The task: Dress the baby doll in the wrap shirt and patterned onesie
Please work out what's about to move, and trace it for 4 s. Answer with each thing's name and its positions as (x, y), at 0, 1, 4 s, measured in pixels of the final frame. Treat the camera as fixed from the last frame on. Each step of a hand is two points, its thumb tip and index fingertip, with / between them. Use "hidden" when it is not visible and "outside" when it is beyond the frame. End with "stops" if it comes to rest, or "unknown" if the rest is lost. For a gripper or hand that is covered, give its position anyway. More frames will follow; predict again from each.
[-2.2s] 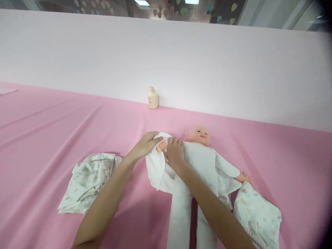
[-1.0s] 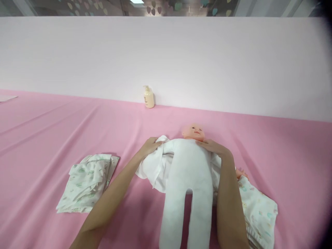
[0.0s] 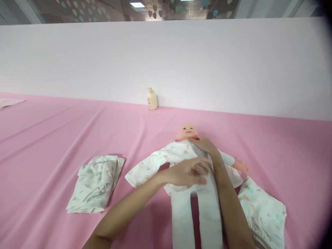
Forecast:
white baby wrap shirt: (177, 156) (179, 171) hidden
left hand: (208, 185)/(214, 164) (174, 142)/(177, 146) (215, 146)/(220, 132)
right hand: (188, 138)/(194, 145) (217, 144)/(217, 148) unknown

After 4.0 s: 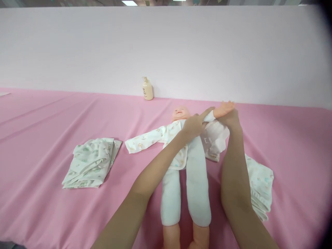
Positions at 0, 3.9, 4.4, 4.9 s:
baby doll with white cloth body: (188, 159) (180, 167) stops
white baby wrap shirt: hidden (183, 153) (183, 153) (178, 158)

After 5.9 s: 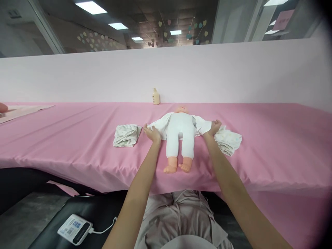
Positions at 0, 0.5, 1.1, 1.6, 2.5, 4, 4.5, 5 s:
baby doll with white cloth body: (181, 131) (181, 131) (182, 125) (175, 124) stops
white patterned onesie pants: (228, 141) (228, 141) (228, 141) (218, 151) (214, 214) (186, 135) (188, 143) (189, 143)
left hand: (151, 126)/(152, 125) (174, 132)/(172, 125) (177, 130)/(169, 123) (181, 139)/(181, 133) (202, 208)/(214, 188) (170, 117)/(169, 110) (175, 128)/(176, 128) (172, 130)/(176, 131)
right hand: (215, 121)/(215, 117) (187, 126)/(192, 128) (193, 123)/(197, 120) (220, 157)/(223, 153) (231, 231)/(231, 223) (190, 108)/(191, 108) (184, 122)/(187, 115) (186, 124)/(185, 122)

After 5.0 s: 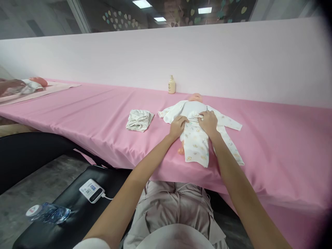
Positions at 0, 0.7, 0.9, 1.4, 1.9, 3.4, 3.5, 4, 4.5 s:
white patterned onesie pants: (200, 138) (198, 138) (198, 139) (198, 138) (197, 138) (196, 138) (193, 137) (192, 137) (196, 136)
left hand: (184, 122)/(188, 123) (185, 119)/(187, 114) (189, 121)/(191, 113) (186, 120)/(186, 111) (184, 119)/(186, 118) unknown
right hand: (200, 117)/(199, 115) (195, 118)/(191, 112) (192, 118)/(188, 113) (188, 117)/(186, 113) (189, 120)/(191, 118) (192, 114)/(194, 118) (188, 120)/(192, 122) (196, 114)/(190, 118) (199, 113)/(194, 115)

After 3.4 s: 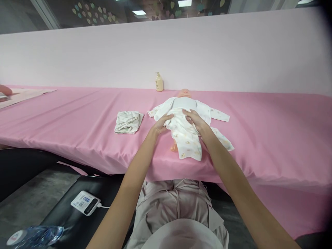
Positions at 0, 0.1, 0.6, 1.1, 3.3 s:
white patterned onesie pants: (187, 134) (185, 133) (184, 134) (188, 132) (181, 126)
right hand: (181, 111)/(184, 115) (178, 117)/(182, 119) (185, 110)/(181, 115) (189, 109)/(183, 111) (181, 123)/(179, 117)

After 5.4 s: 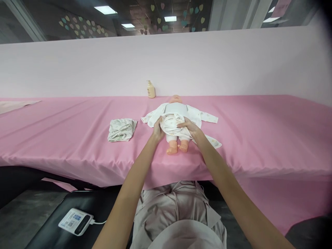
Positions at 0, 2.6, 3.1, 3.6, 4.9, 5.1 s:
white patterned onesie pants: (175, 127) (170, 132) (173, 133) (168, 136) (178, 139) (177, 140)
right hand: (178, 126)/(175, 118) (174, 124)/(172, 126) (179, 130)/(176, 125) (173, 136)/(169, 131) (179, 129)/(177, 127) unknown

